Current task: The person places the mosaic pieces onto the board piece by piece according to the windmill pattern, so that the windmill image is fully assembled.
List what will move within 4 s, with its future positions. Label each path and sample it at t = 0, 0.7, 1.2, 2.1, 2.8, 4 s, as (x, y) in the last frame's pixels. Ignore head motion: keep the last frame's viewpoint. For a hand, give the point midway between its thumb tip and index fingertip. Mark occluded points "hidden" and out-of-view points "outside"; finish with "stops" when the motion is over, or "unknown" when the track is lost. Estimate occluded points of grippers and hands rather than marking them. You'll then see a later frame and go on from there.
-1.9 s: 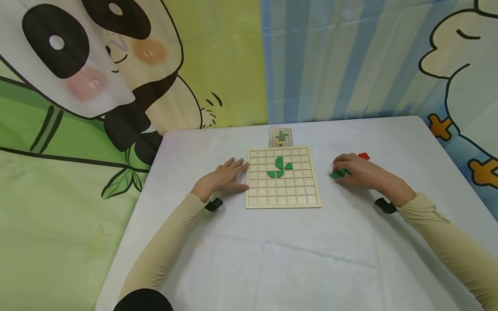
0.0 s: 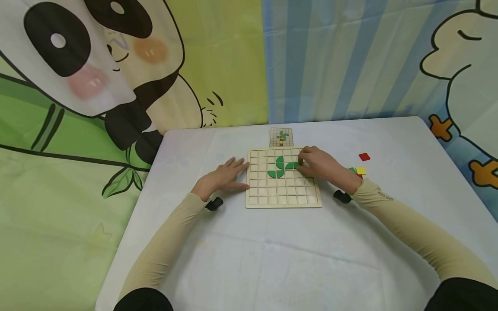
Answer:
green quarter-circle tile: hidden hidden (343, 171) (340, 170) (333, 168) (296, 172)
right hand: (298, 168) (324, 166) (344, 174) (338, 173) (331, 172) (292, 175)

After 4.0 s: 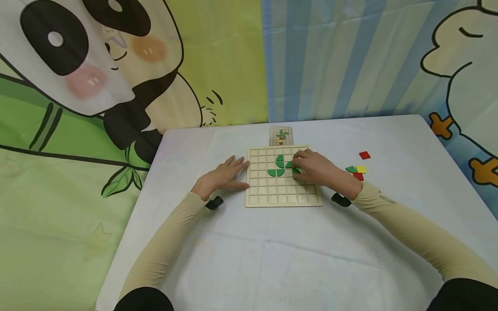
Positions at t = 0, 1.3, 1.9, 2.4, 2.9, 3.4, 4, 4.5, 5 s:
right hand: (292, 174) (287, 173) (295, 171) (335, 167) (350, 171) (352, 172) (348, 171) stops

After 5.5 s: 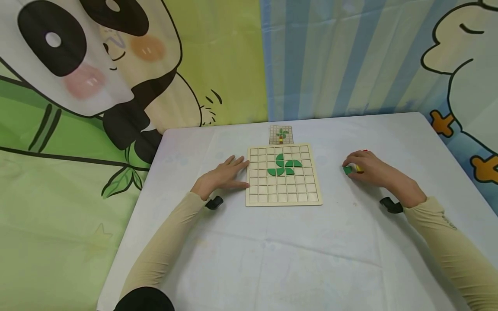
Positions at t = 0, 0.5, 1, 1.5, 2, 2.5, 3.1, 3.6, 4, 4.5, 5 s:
green quarter-circle tile: (348, 169) (347, 170) (330, 172) (303, 177) (291, 180) stops
red square tile: (365, 154) (365, 154) (365, 154) (365, 154) (365, 154) (365, 154) (365, 154) (365, 154) (365, 154) (363, 153) (349, 156)
right hand: (346, 172) (345, 172) (328, 174) (300, 180) (288, 181) (288, 181) (299, 176) (355, 153) (364, 156) (363, 155) (348, 159)

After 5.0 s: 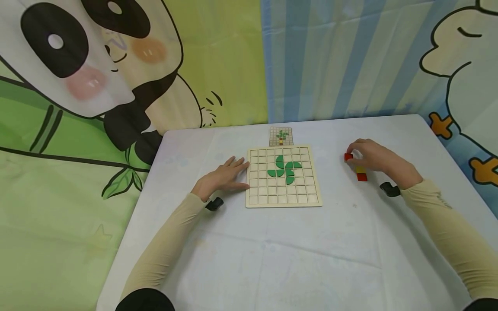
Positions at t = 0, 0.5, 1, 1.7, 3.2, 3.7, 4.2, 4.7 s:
red square tile: (349, 157) (326, 163) (311, 168) (294, 172) (281, 180) stops
right hand: (347, 160) (326, 166) (310, 171) (293, 176) (279, 182) (283, 183) (324, 174) (365, 172)

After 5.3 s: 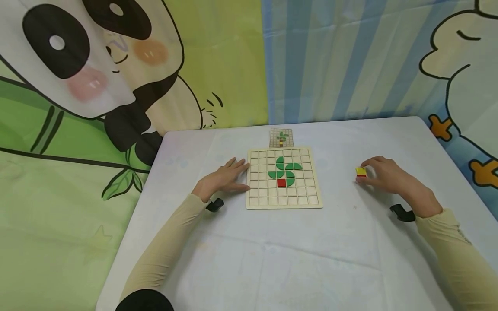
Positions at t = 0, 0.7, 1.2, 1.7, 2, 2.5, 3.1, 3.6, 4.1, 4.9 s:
yellow square tile: (361, 171) (347, 172) (346, 172) (318, 176) (301, 181) (285, 190) stops
right hand: (361, 175) (348, 174) (346, 174) (317, 179) (301, 183) (284, 192) (279, 193) (277, 192) (278, 193) (306, 185)

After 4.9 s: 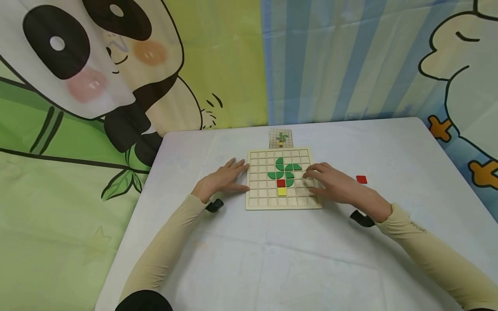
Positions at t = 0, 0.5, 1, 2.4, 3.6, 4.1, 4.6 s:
red square tile: (361, 179) (361, 179) (361, 178) (343, 177) (292, 198) (284, 200) (282, 200)
right hand: (306, 186) (347, 176) (365, 180) (344, 181) (294, 199) (285, 200) (282, 201)

